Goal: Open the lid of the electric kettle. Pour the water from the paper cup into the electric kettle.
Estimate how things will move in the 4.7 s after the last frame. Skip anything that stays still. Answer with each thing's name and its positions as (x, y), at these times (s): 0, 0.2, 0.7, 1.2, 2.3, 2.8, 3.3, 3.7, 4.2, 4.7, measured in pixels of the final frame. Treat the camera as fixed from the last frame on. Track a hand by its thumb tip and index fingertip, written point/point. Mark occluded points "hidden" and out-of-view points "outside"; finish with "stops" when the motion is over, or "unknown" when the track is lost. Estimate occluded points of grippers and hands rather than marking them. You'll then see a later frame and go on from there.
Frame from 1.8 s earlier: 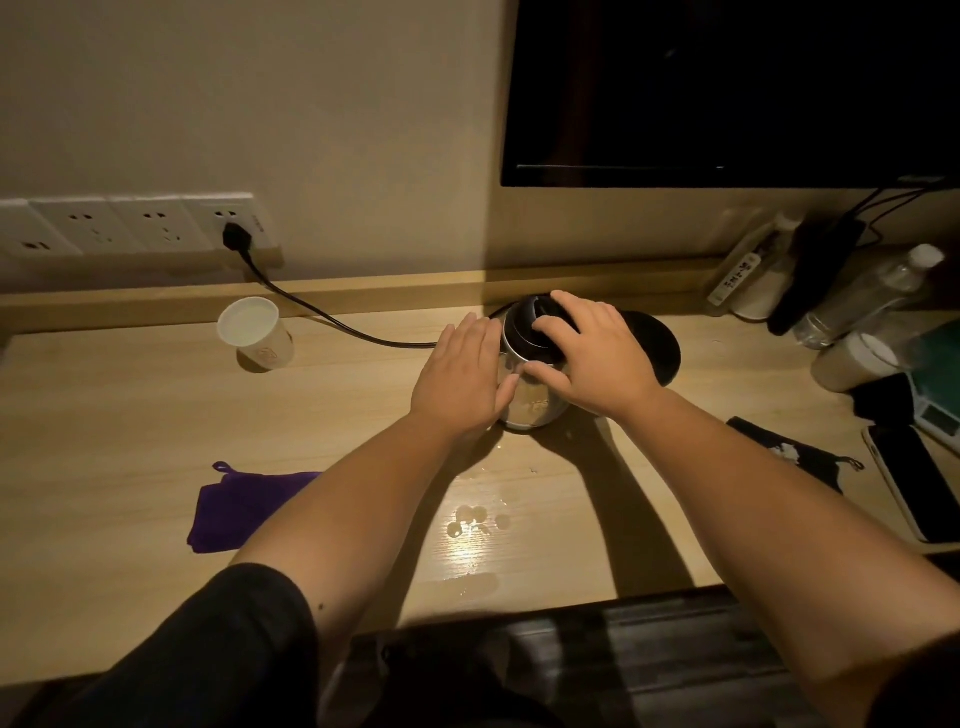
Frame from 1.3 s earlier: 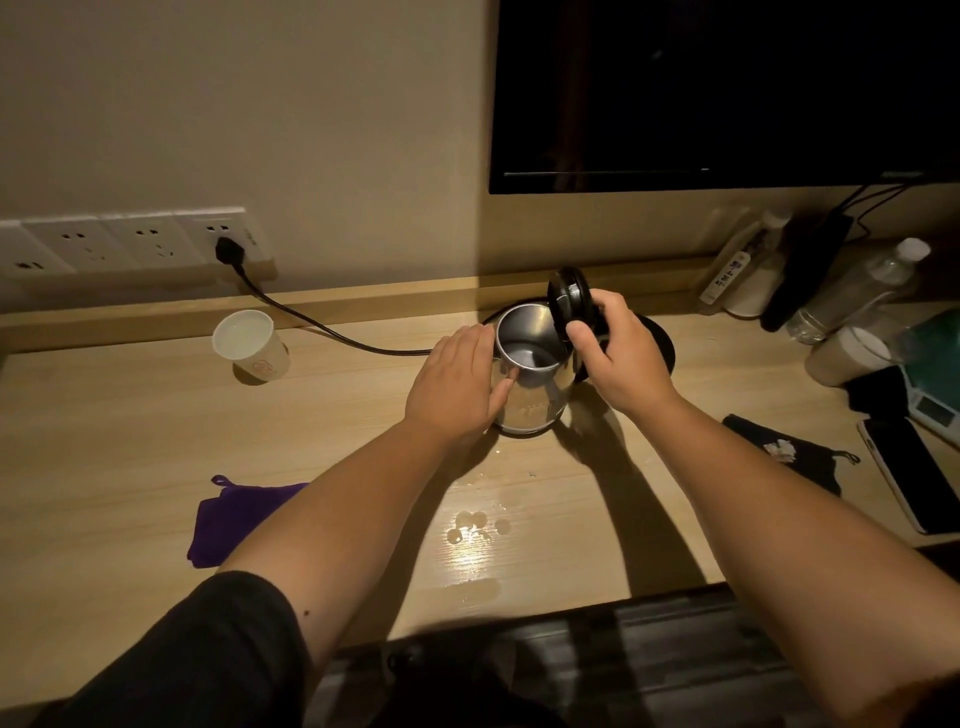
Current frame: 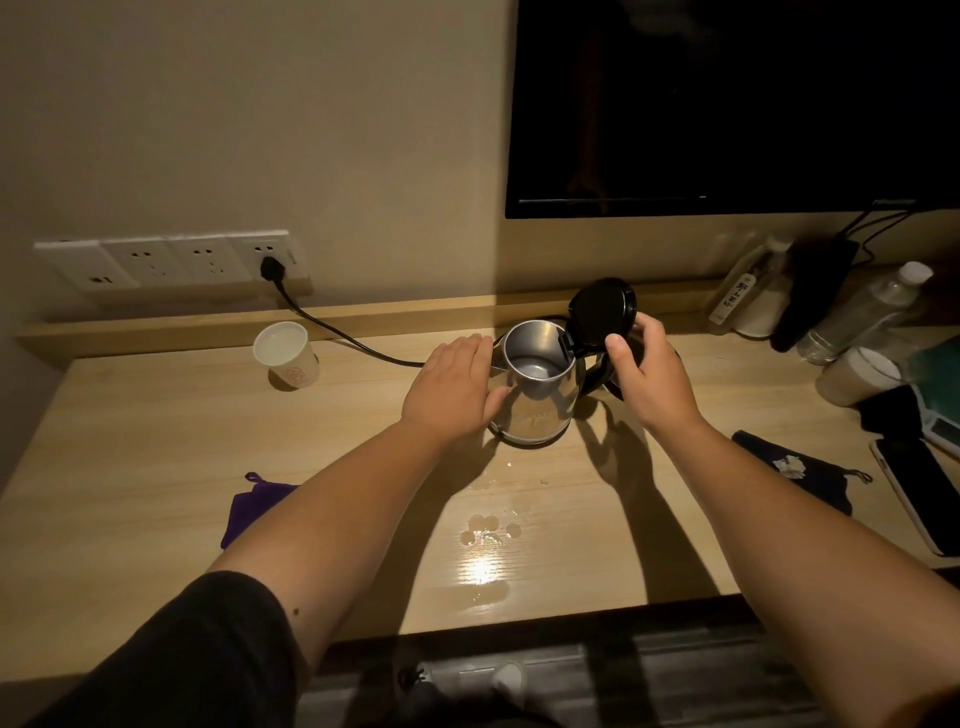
white paper cup: (286, 354) (286, 354) (286, 354) (286, 354) (287, 350) (283, 349) (296, 350) (383, 328) (467, 309) (497, 315)
left hand: (503, 383)/(486, 336) (493, 384)/(474, 335) (443, 410)/(415, 358) (305, 438)/(265, 386) (313, 374)/(266, 341) (309, 366)/(267, 343) (319, 371)/(280, 340) (395, 360)/(371, 306) (466, 344)/(462, 282) (483, 346)/(497, 289)
right hand: (610, 335)/(624, 316) (613, 361)/(632, 339) (503, 432)/(515, 390) (356, 428)/(367, 377) (435, 465)/(468, 444) (465, 479)/(510, 457) stops

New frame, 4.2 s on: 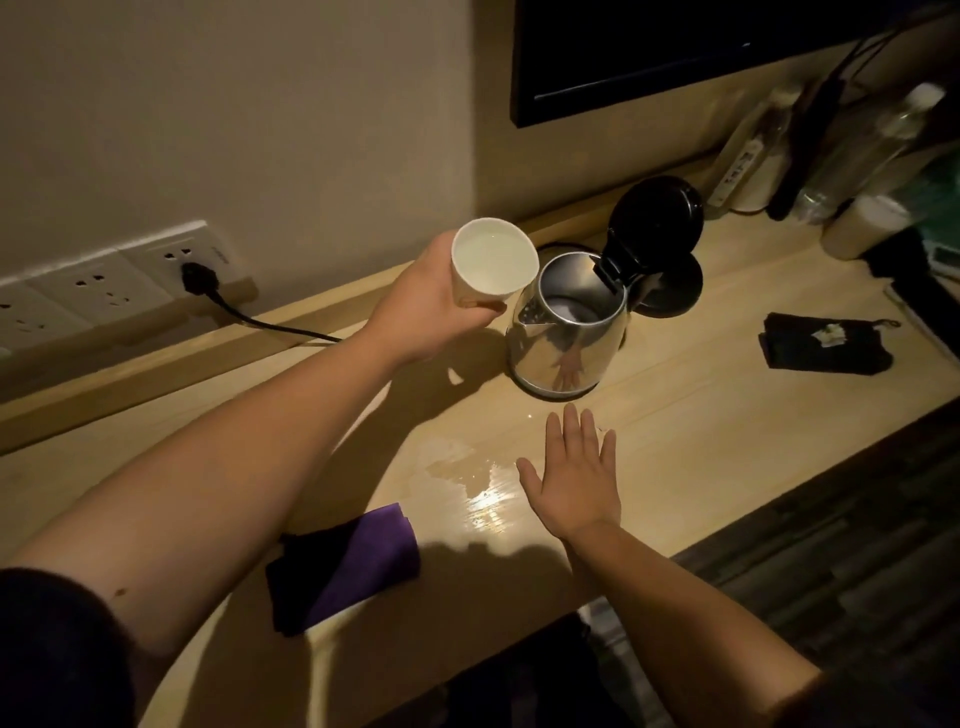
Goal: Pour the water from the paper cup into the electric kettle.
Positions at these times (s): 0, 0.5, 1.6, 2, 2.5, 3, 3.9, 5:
white paper cup: (490, 263) (525, 260) (533, 255) (537, 254) (537, 256) (539, 257) stops
left hand: (501, 307)/(470, 230) (519, 303)/(513, 228) (524, 298)/(523, 221) (522, 297)/(528, 221) (521, 296)/(531, 223) (521, 298)/(531, 225) (526, 298)/(539, 222) (528, 306)/(543, 224)

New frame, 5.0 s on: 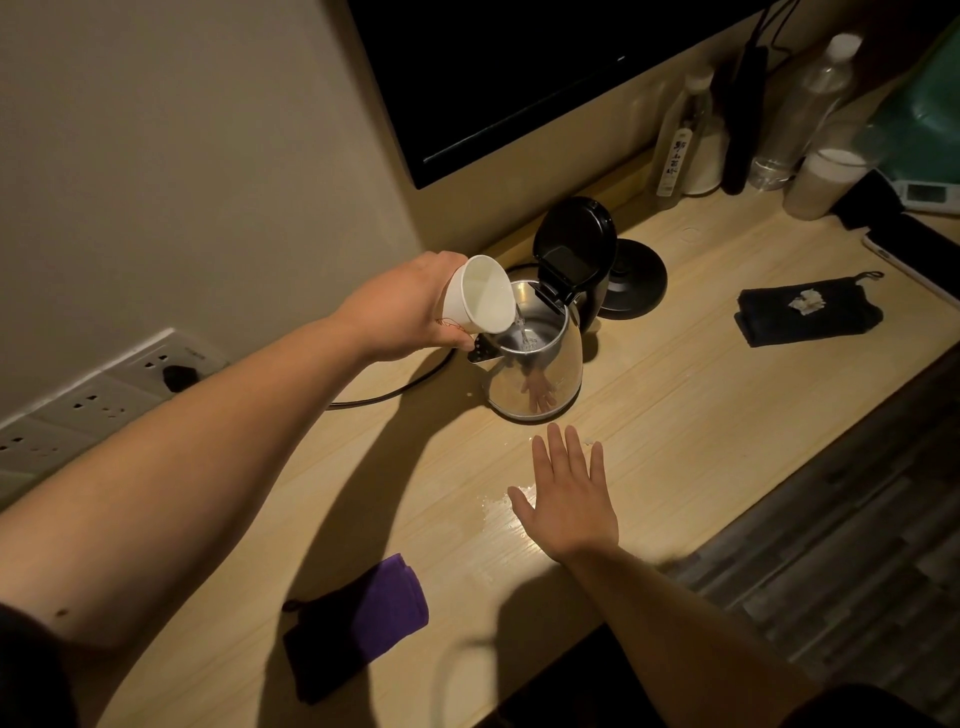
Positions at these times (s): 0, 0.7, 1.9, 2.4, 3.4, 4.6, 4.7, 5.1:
white paper cup: (478, 296) (482, 294) (486, 296) (487, 296) (491, 301) (226, 517) (220, 514) (253, 450)
left hand: (473, 345)/(473, 265) (475, 345)/(474, 263) (483, 343)/(481, 262) (488, 342)/(485, 260) (495, 342)/(500, 257) (260, 536)/(200, 503) (255, 535)/(197, 500) (269, 472)/(229, 445)
right hand: (512, 483)/(540, 434) (513, 484)/(541, 438) (514, 487)/(544, 447) (513, 483)/(541, 435) (513, 484)/(542, 443) (245, 493)/(228, 492) (238, 491)/(214, 494) (258, 427)/(247, 433)

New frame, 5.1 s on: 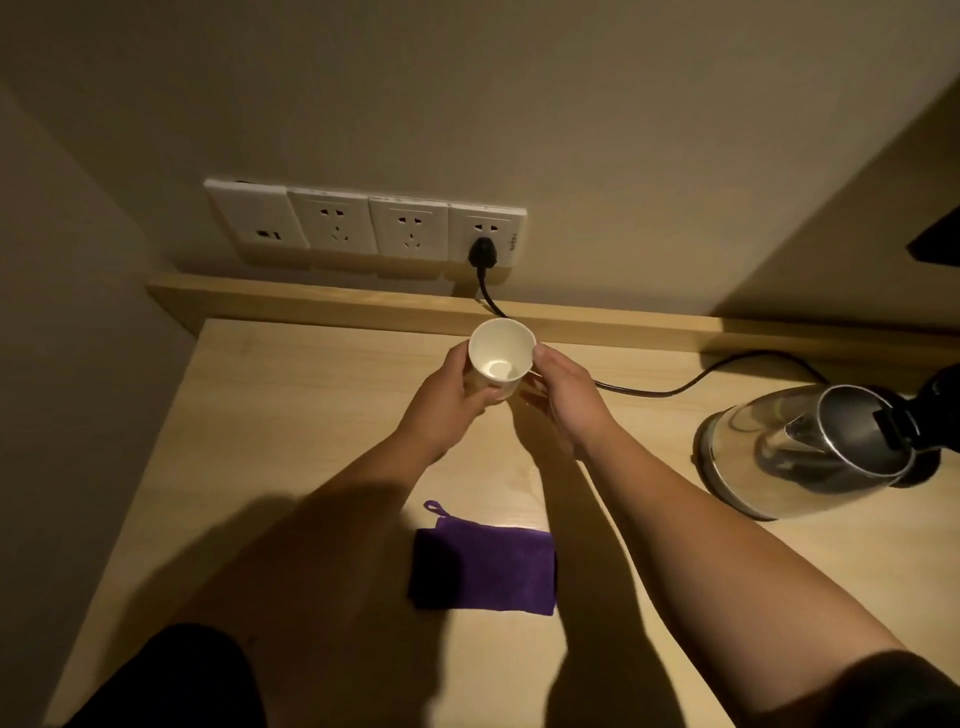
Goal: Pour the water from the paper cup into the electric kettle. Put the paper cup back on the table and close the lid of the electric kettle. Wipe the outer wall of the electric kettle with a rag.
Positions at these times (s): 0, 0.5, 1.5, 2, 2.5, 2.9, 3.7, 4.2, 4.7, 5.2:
left hand: (503, 386)/(478, 337) (498, 386)/(471, 334) (529, 519)/(496, 436) (731, 539)/(692, 457) (847, 498)/(809, 428) (806, 482)/(805, 412) (788, 482)/(800, 412) (661, 537)/(645, 483) (531, 612)/(512, 571) (524, 611)/(518, 539)
right hand: (530, 345)/(511, 341) (535, 336)/(514, 348) (630, 534)/(654, 461) (859, 573)/(869, 501) outside outside (852, 455)/(832, 421) (863, 472)/(849, 414) (654, 649)/(635, 569) (610, 628)/(624, 560)

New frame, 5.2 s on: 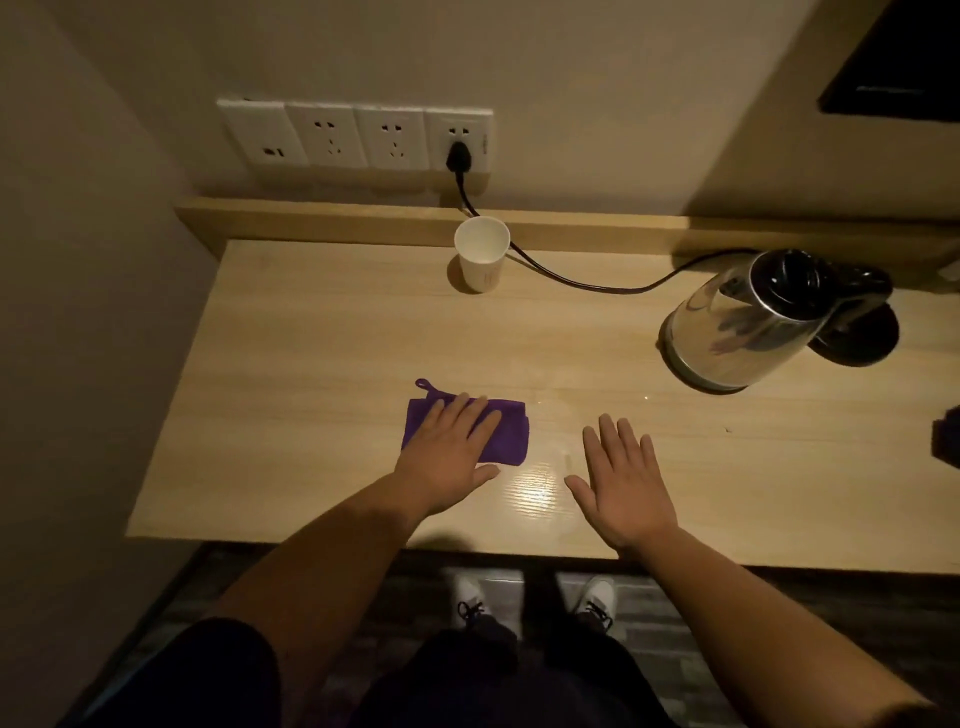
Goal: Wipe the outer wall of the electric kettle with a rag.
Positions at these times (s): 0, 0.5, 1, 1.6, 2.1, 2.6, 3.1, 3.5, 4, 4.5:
steel electric kettle with black lid: (750, 318) (750, 318) (750, 318) (729, 319) (694, 353) (731, 353) (736, 361) (701, 360) stops
purple rag: (468, 429) (477, 432) (553, 427) (587, 399) (602, 372) (731, 305) (763, 299) (671, 300) (747, 321) (726, 317)
left hand: (498, 460)/(495, 406) (485, 464)/(485, 422) (549, 437)/(538, 401) (581, 407)/(561, 385) (601, 375)/(581, 356) (714, 320)/(701, 287) (748, 317)/(733, 285) (654, 300)/(647, 286) (726, 348)/(710, 308) (708, 345)/(701, 304)
right hand: (571, 473)/(589, 426) (571, 471)/(590, 425) (676, 428)/(690, 407) (786, 232)/(817, 233) (692, 263)/(702, 265) (758, 271)/(743, 255) (752, 267)/(744, 243) (736, 281)/(737, 244) (744, 275)/(736, 254) (758, 291)/(750, 299)

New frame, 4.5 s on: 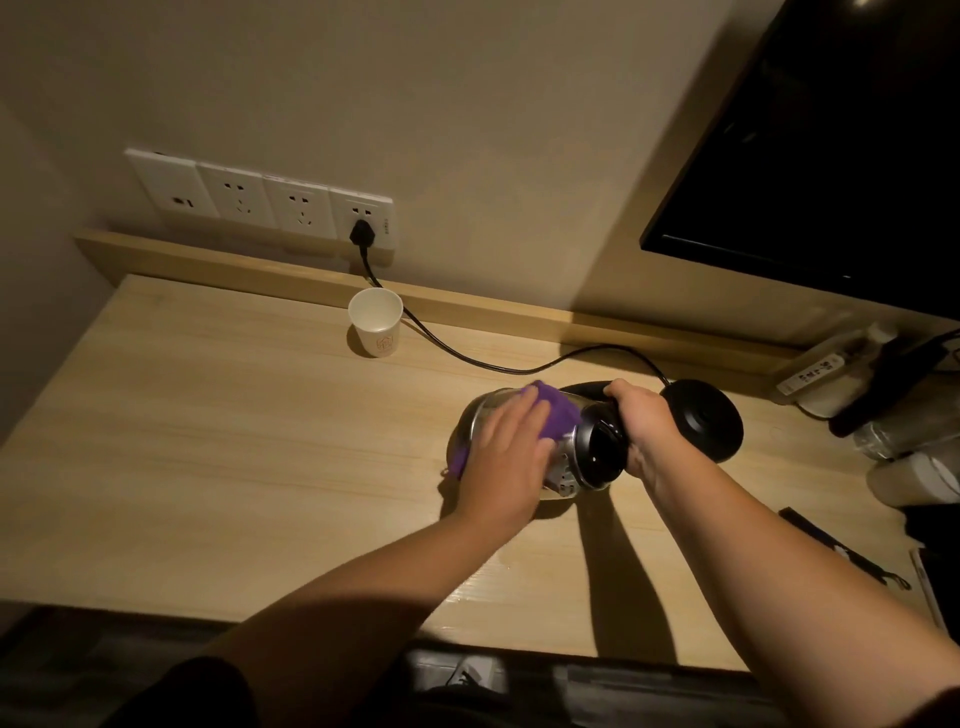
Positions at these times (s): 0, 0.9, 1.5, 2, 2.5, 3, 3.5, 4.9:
steel electric kettle with black lid: (558, 444) (556, 425) (542, 436) (542, 446) (541, 432) (529, 429) (538, 456) (516, 423)
purple rag: (547, 413) (528, 427) (439, 441) (482, 406) (468, 466) (437, 489) (587, 390) (503, 356)
left hand: (542, 435)/(544, 396) (520, 483)/(534, 425) (434, 403)/(433, 376) (509, 372)/(511, 391) (467, 437)/(469, 425) (437, 444)/(440, 426) (582, 402)/(597, 376) (503, 361)/(509, 347)
right hand: (603, 389)/(601, 394) (615, 403)/(606, 410) (605, 381)/(600, 381) (588, 378)/(585, 355) (607, 379)/(602, 374) (588, 362)/(594, 365) (608, 362)/(604, 380) (592, 362)/(573, 394)

